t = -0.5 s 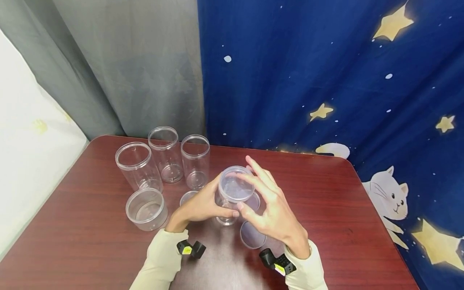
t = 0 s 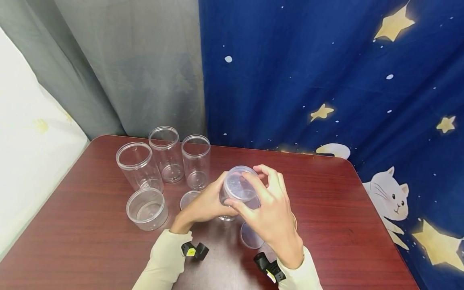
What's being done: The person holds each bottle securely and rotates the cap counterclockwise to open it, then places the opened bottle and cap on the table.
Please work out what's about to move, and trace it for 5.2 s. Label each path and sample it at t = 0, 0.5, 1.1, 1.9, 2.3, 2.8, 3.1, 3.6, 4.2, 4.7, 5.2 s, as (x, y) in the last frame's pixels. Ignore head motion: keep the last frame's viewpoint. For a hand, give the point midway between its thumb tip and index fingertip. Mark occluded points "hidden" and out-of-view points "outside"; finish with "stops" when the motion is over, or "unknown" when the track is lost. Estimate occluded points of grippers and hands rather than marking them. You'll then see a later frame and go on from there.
tall clear plastic jar: (233, 197) (233, 198) (232, 198) (231, 201) (232, 197) (235, 198) (234, 198) (228, 193) (226, 191) (221, 191) (217, 190)
clear plastic screw lid: (241, 183) (242, 183) (240, 184) (239, 186) (242, 183) (245, 185) (245, 185) (253, 179) (276, 170) (284, 169) (283, 169)
left hand: (237, 194) (237, 193) (236, 194) (236, 196) (237, 194) (240, 195) (240, 195) (234, 191) (228, 188) (222, 189) (217, 189)
right hand: (230, 190) (232, 191) (233, 191) (233, 195) (232, 187) (233, 188) (233, 188) (245, 179) (269, 166) (278, 169) (282, 170)

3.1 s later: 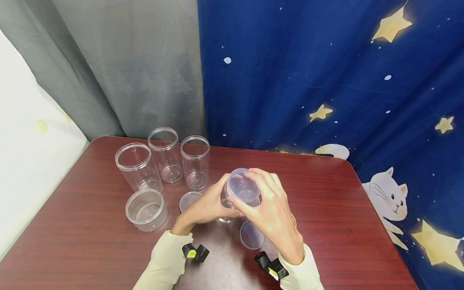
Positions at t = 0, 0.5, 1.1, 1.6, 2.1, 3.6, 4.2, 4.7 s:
tall clear plastic jar: (233, 198) (227, 193) (225, 191) (220, 191) (216, 191) (211, 189) stops
clear plastic screw lid: (244, 185) (252, 179) (275, 170) (283, 169) (283, 170) (271, 185) stops
left hand: (239, 196) (233, 191) (227, 189) (221, 189) (216, 189) (209, 188) (207, 189) (203, 189)
right hand: (232, 188) (244, 180) (268, 166) (277, 169) (281, 170) (271, 184) (271, 188) (270, 190)

